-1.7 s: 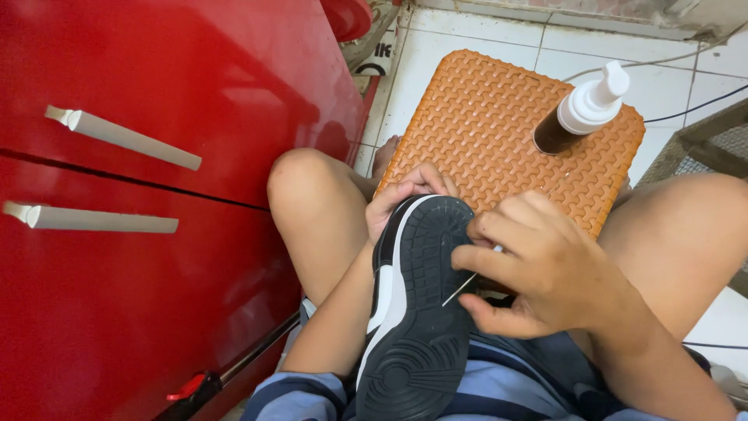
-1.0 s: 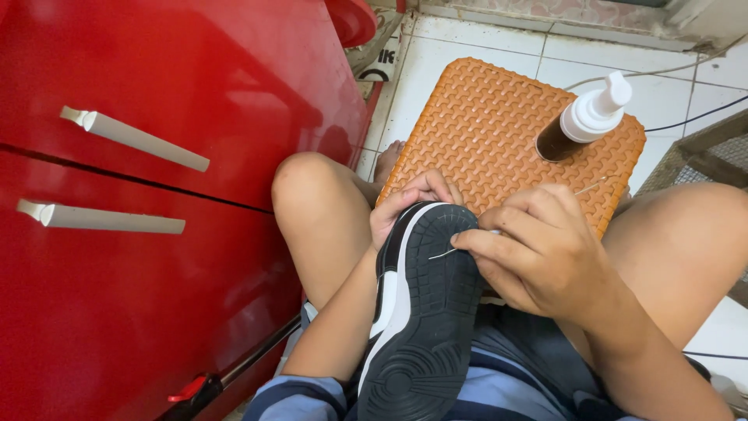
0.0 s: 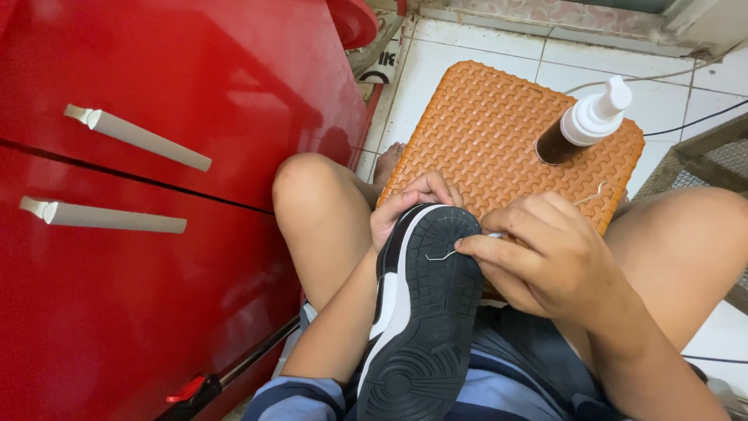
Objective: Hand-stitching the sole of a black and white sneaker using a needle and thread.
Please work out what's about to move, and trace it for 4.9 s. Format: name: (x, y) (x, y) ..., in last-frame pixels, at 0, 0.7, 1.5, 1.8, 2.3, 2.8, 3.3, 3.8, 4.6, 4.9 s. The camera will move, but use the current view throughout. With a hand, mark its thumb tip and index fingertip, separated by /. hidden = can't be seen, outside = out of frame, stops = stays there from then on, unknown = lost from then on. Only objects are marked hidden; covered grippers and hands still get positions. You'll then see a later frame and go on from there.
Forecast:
thin double-ended metal pick: (507, 232) (506, 231) (515, 226) (511, 230) (501, 236) (501, 236) (500, 238) (499, 238) (480, 256) (479, 257)
right hand: (479, 252)/(462, 241) (478, 251)/(461, 241) (485, 248)/(463, 241) (484, 251)/(457, 245) (476, 258)/(447, 251) (474, 260)/(446, 250) (475, 258)/(446, 250) (473, 260)/(446, 247) (422, 291)/(440, 263) (422, 290)/(442, 263)

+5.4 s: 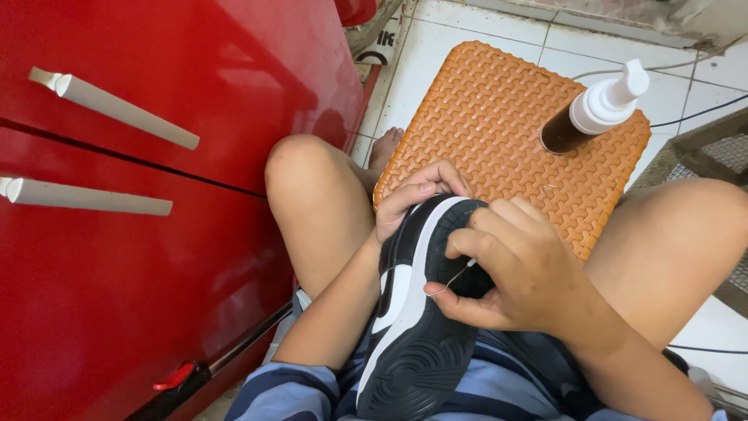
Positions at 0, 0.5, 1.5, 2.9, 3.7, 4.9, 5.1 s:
black and white sneaker: (418, 308) (420, 307) (430, 302) stops
thin double-ended metal pick: (479, 254) (485, 248) (533, 171) (514, 177) stops
brown bottle with white pump: (591, 112) (591, 112) (591, 112) (559, 219) (520, 255) (566, 216) (598, 136)
left hand: (432, 187)/(460, 197) (433, 188)/(461, 195) (432, 187)/(460, 195) (441, 176)/(465, 195) (454, 177)/(474, 200) (456, 178)/(476, 196) (448, 179)/(468, 193)
right hand: (426, 283)/(456, 250) (424, 283)/(445, 249) (532, 175)/(506, 157) (569, 200)/(555, 177) (486, 244)/(516, 224) (543, 202)/(577, 171) (562, 121)/(630, 96)

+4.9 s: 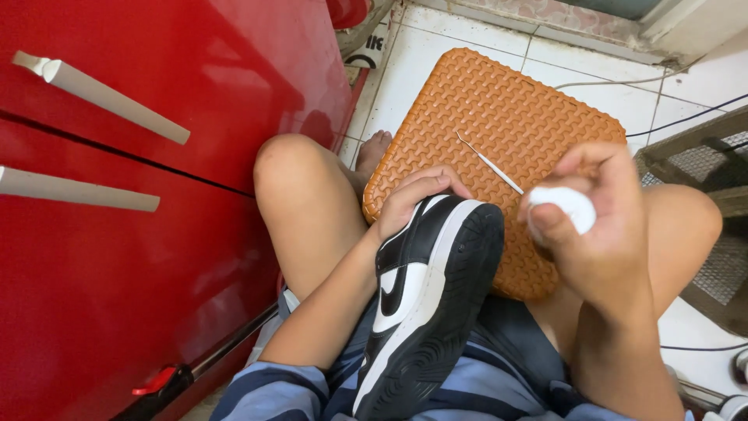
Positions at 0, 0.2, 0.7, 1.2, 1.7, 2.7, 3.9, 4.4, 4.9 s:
black and white sneaker: (428, 304) (425, 303) (419, 302) (413, 302) stops
brown bottle with white pump: (556, 218) (585, 142) (580, 131) stops
left hand: (449, 180)/(468, 198) (441, 181)/(460, 195) (426, 180)/(449, 195) (427, 180)/(447, 196) (427, 181)/(444, 193) stops
right hand: (536, 203)/(566, 174) (552, 127)/(615, 104) (582, 161)/(622, 116) (435, 316)/(430, 248) (417, 317)/(435, 252) (412, 309)/(446, 245) (407, 309)/(433, 251) (407, 308)/(436, 256) (409, 306)/(437, 240)

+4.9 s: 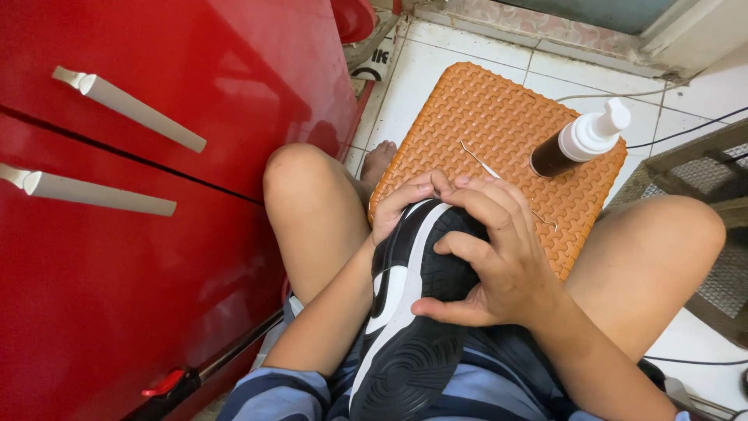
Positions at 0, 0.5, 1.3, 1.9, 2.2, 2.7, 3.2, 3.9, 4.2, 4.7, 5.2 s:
thin double-ended metal pick: (493, 174) (493, 174) (493, 174) (493, 174) (493, 174) (493, 174) (493, 174) (493, 174) (508, 183) (506, 182) (510, 186)
right hand: (411, 308)/(439, 244) (411, 308)/(437, 254) (411, 308)/(436, 253) (414, 311)/(447, 247) (413, 310)/(449, 247) (476, 254)/(470, 246) (479, 211)/(501, 176) (521, 206)/(515, 228) (514, 180)/(530, 184) (497, 180)/(513, 187) (518, 185)/(524, 187)

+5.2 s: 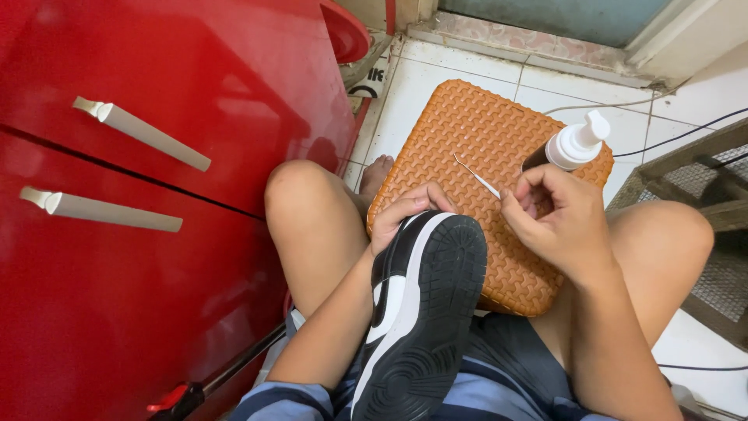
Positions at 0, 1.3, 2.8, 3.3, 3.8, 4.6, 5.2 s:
thin double-ended metal pick: (499, 195) (503, 187) (524, 215) (519, 218) (516, 219) (513, 220) (511, 231)
right hand: (508, 194)/(514, 196) (496, 185)/(497, 180) (501, 215)/(501, 214) (497, 222)/(496, 217) (491, 225)/(491, 220) (485, 224)/(484, 219) (497, 252)/(483, 220)

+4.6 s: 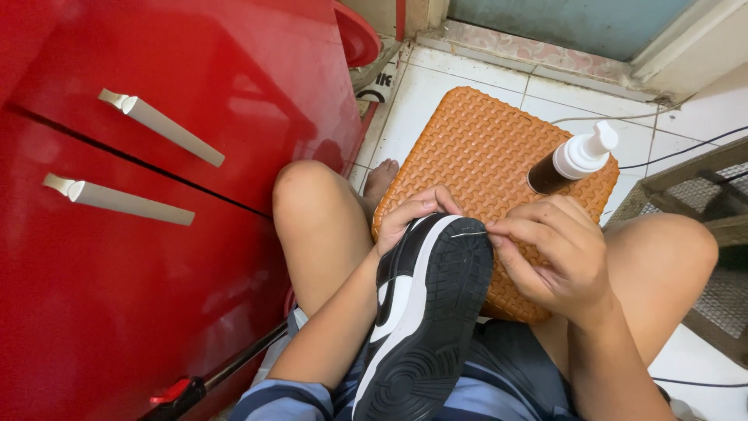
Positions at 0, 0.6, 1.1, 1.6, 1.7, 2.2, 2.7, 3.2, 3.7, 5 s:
thin double-ended metal pick: (524, 228) (522, 239) (532, 231) (522, 244) (518, 245) (530, 242) (526, 241) (525, 239) (519, 242) (527, 237)
right hand: (494, 231)/(493, 226) (506, 259)/(493, 227) (506, 237)/(503, 236) (490, 256)/(481, 255) (488, 257)/(479, 256) (502, 250)/(492, 253) (501, 247)/(491, 250) (501, 248)/(491, 251) (492, 252)/(484, 254) (505, 244)/(496, 248)

